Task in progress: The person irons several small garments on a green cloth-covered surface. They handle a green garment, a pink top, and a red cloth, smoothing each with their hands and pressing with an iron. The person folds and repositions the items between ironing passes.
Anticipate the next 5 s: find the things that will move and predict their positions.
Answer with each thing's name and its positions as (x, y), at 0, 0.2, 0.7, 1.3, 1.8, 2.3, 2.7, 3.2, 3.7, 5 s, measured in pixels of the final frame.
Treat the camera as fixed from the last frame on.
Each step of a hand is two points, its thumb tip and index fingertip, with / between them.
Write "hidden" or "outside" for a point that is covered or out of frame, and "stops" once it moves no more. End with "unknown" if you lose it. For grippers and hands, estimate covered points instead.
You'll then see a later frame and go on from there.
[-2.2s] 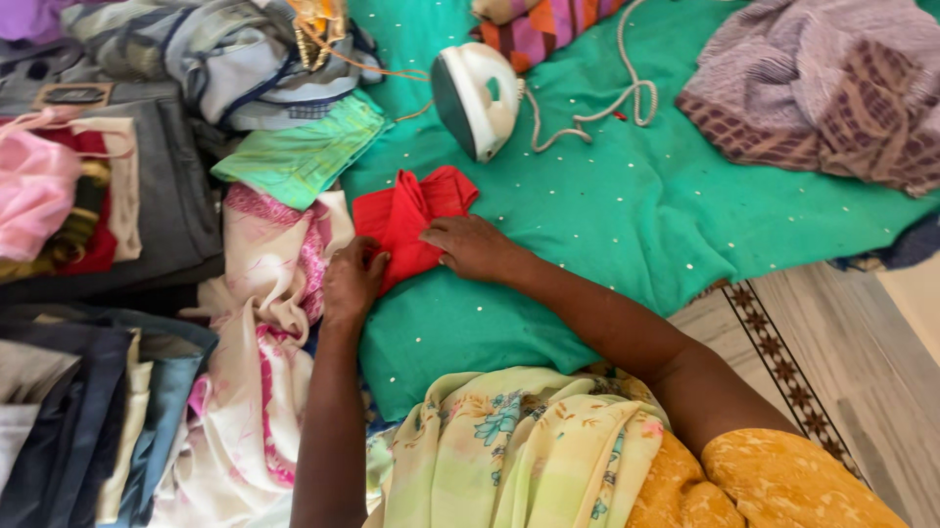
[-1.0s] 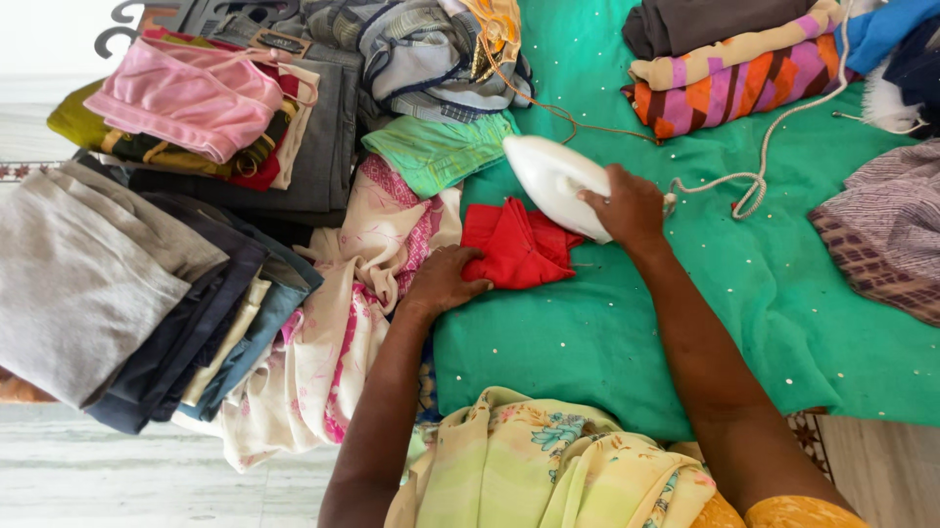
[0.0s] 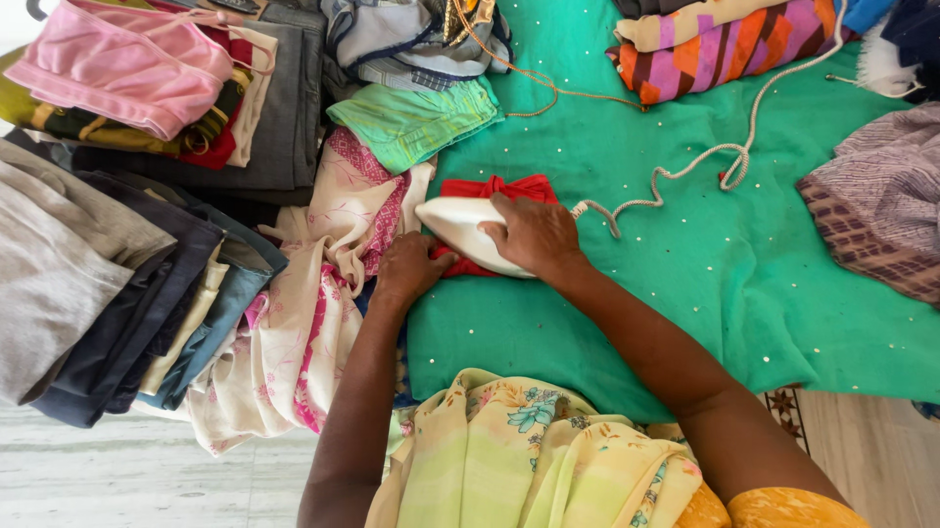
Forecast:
small red garment: (492, 198) (467, 249) (485, 223) (479, 238) (497, 223) (511, 187) (498, 205) (477, 212) (492, 213) (487, 195)
white electric iron: (482, 235) (490, 214) (553, 185) (521, 204) (602, 170) (598, 168) (601, 167) (528, 191) (536, 180) (630, 165)
left hand: (456, 259)/(436, 252) (453, 255)/(432, 251) (455, 259)/(429, 247) (455, 263)/(432, 252) (479, 283)/(486, 234) (493, 192)/(495, 181) (462, 199)/(445, 183) (492, 250)/(461, 217) (497, 259)/(468, 234) (475, 180)/(473, 170)
right hand: (483, 227)/(500, 205) (489, 194)/(506, 170) (556, 166)/(579, 154) (523, 188)/(540, 167) (609, 144)/(633, 146) (606, 143)/(632, 147) (609, 141)/(635, 143) (543, 176)/(562, 149) (541, 156)/(558, 134) (547, 192)/(545, 177)

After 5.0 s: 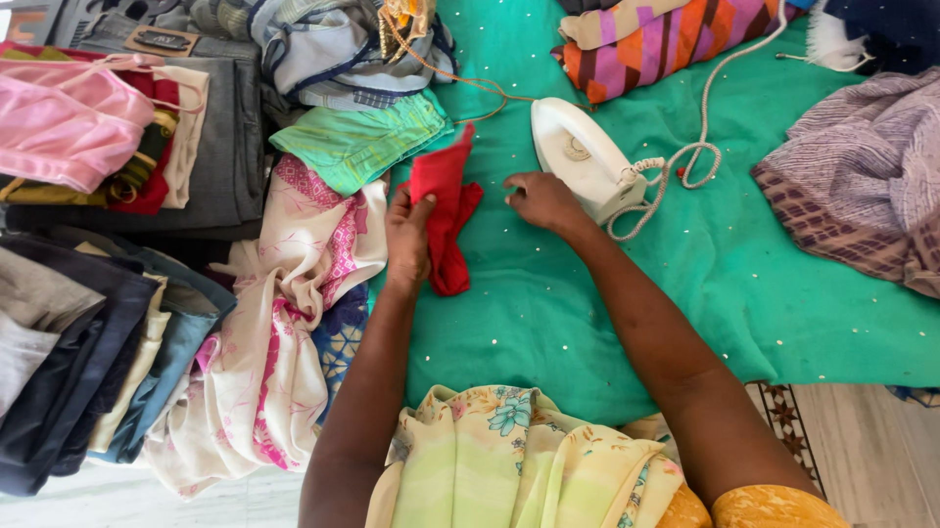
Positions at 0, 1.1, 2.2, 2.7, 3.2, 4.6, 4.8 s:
small red garment: (445, 208) (418, 242) (428, 237) (431, 237) (392, 242) (484, 204) (475, 207)
white electric iron: (585, 157) (585, 157) (585, 157) (585, 157) (585, 157) (573, 155) (519, 165)
left hand: (430, 195)/(428, 184) (347, 245)/(372, 231) (406, 270)/(389, 235) (405, 273)/(385, 233) (361, 244)/(392, 231) (479, 259)/(480, 234) (471, 255)/(472, 242)
right hand: (508, 198)/(505, 182) (497, 187)/(508, 179) (488, 218)/(477, 172) (485, 217)/(486, 199) (403, 274)/(394, 238) (595, 149)/(600, 96) (556, 164)/(549, 119)

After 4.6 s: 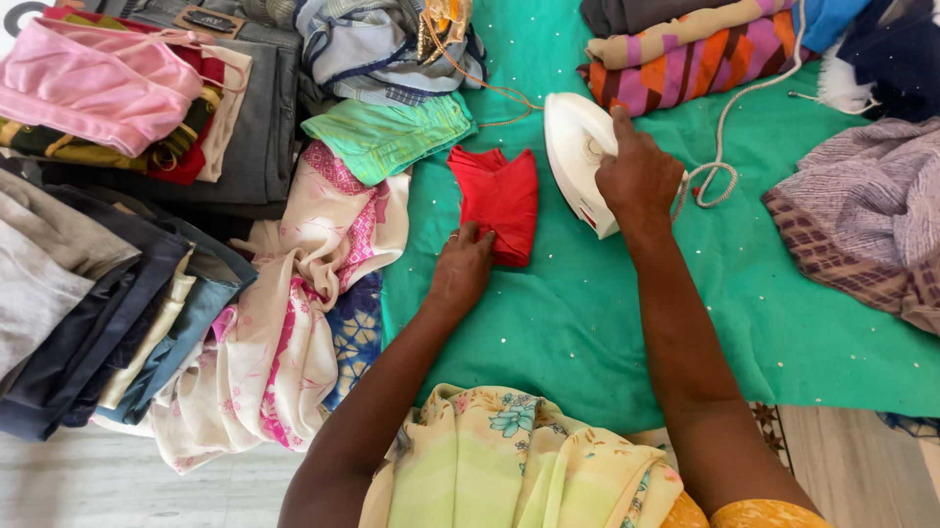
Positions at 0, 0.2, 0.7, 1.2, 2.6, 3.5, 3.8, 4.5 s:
small red garment: (496, 201) (488, 203) (485, 172) (488, 230) (479, 203) (517, 217) (511, 219) (495, 239)
white electric iron: (587, 160) (537, 163) (491, 219) (482, 177) (599, 190) (619, 172) (582, 173) (512, 211)
left hand: (487, 254)/(490, 230) (479, 250)/(481, 236) (483, 254)/(485, 256) (479, 251)/(484, 254) (466, 219)/(445, 211) (528, 277)/(548, 261) (502, 257)/(495, 258) (516, 284)/(503, 286)
right hand: (609, 157)/(618, 106) (571, 166)/(570, 122) (494, 209)/(513, 187) (479, 157)/(493, 129) (606, 175)/(635, 153) (624, 169)/(655, 145) (592, 179)/(624, 144) (514, 192)/(522, 164)

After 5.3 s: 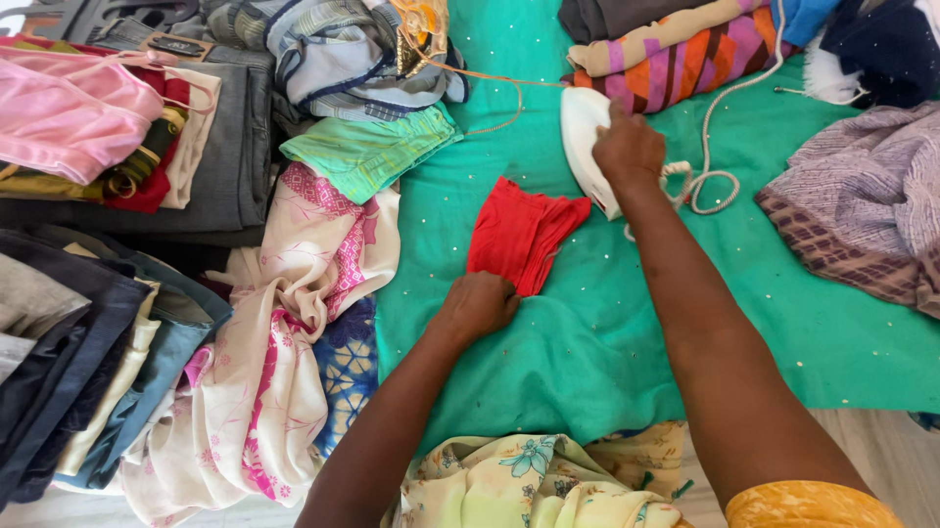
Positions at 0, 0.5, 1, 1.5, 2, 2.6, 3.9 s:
white electric iron: (593, 147) (615, 124) (617, 124) (684, 127) (667, 111) (603, 130) (600, 140)
left hand: (518, 297)/(506, 300) (515, 279)/(510, 276) (511, 283)/(508, 278) (514, 283)/(512, 279) stops
right hand: (597, 131)/(616, 101) (630, 127)/(654, 115) (630, 144)/(651, 127) (672, 155)/(679, 168) (660, 138)/(666, 147) (615, 146)/(634, 136) (604, 152)/(625, 138)

